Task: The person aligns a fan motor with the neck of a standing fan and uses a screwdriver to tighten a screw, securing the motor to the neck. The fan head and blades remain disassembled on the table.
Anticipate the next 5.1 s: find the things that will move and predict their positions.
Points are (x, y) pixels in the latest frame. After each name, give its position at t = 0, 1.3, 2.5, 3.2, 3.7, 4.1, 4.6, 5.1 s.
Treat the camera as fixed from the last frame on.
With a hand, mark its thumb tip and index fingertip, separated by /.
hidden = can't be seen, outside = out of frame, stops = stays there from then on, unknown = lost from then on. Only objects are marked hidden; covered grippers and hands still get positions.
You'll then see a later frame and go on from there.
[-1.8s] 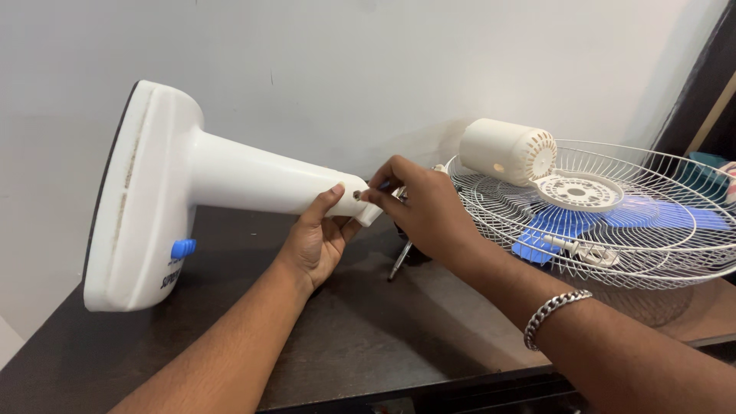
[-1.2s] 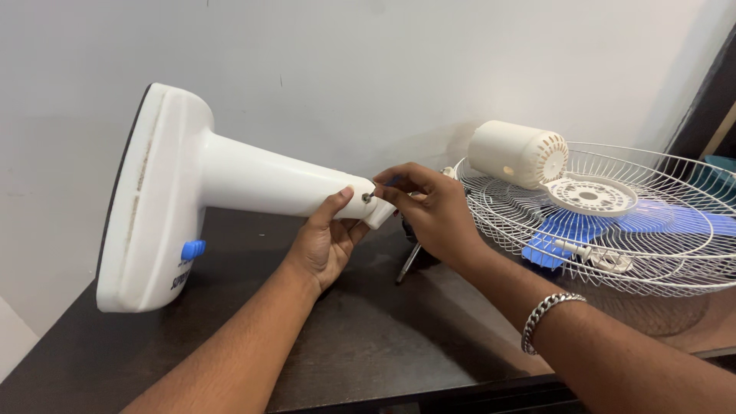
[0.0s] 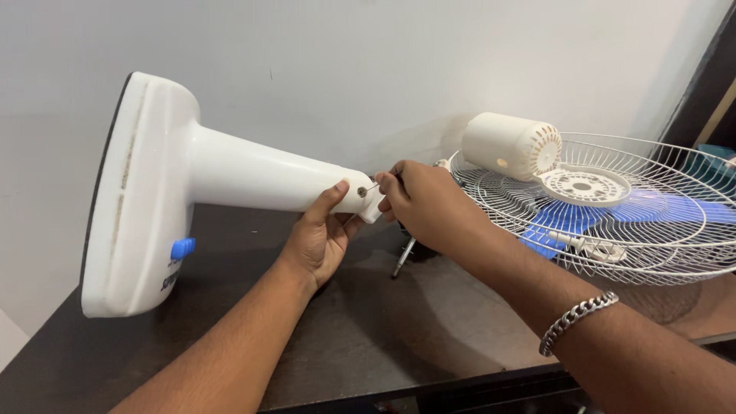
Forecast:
right hand: (381, 177)/(384, 189) (365, 186)/(368, 183) (376, 182)/(386, 186) (376, 196)/(372, 215) (380, 199)/(378, 194) (379, 192)/(382, 212) (381, 201)/(377, 198) (368, 183)/(382, 197)

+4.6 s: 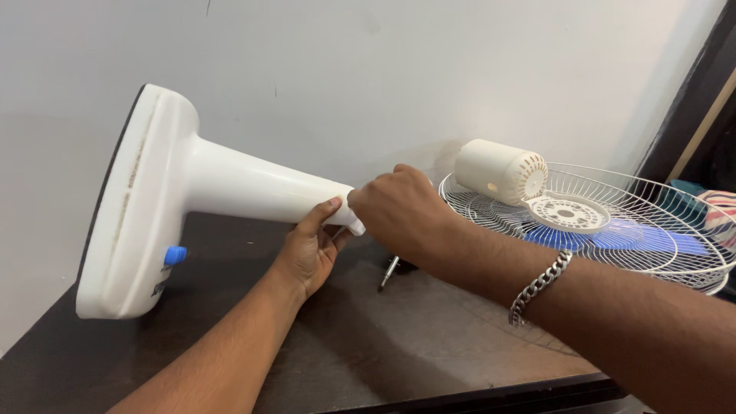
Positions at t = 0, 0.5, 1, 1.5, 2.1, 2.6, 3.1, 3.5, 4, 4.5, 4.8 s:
right hand: (376, 214)/(373, 211) (364, 195)/(377, 210) (361, 196)/(379, 209) (371, 191)/(382, 202) (377, 207)/(371, 196) (373, 200)/(371, 222) (376, 211)/(373, 204) (365, 199)/(371, 211) (383, 210)/(378, 203) (369, 196)/(377, 209) (373, 196)/(388, 214)

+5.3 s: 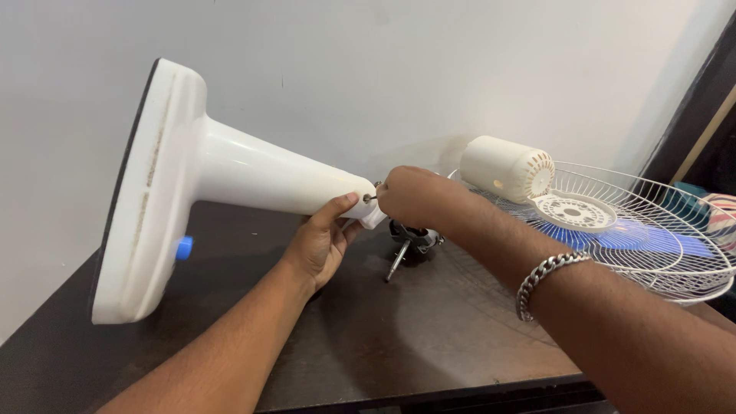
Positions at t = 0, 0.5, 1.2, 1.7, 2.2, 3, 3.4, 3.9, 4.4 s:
right hand: (386, 192)/(398, 207) (377, 204)/(380, 199) (374, 199)/(384, 202) (373, 180)/(388, 202) (385, 195)/(384, 197) (386, 191)/(394, 210) (383, 190)/(389, 197) (379, 185)/(393, 215) (375, 196)/(387, 196)

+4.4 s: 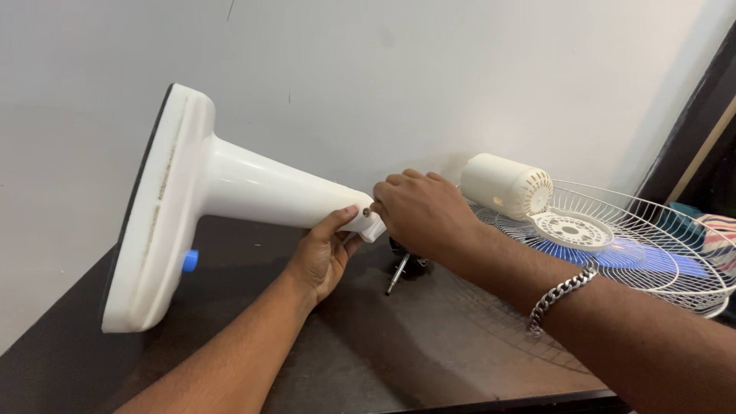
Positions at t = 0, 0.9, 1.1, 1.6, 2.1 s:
right hand: (377, 209)/(389, 209) (379, 210)/(389, 212) (379, 211)/(386, 208) (381, 205)/(397, 226) (377, 211)/(383, 217)

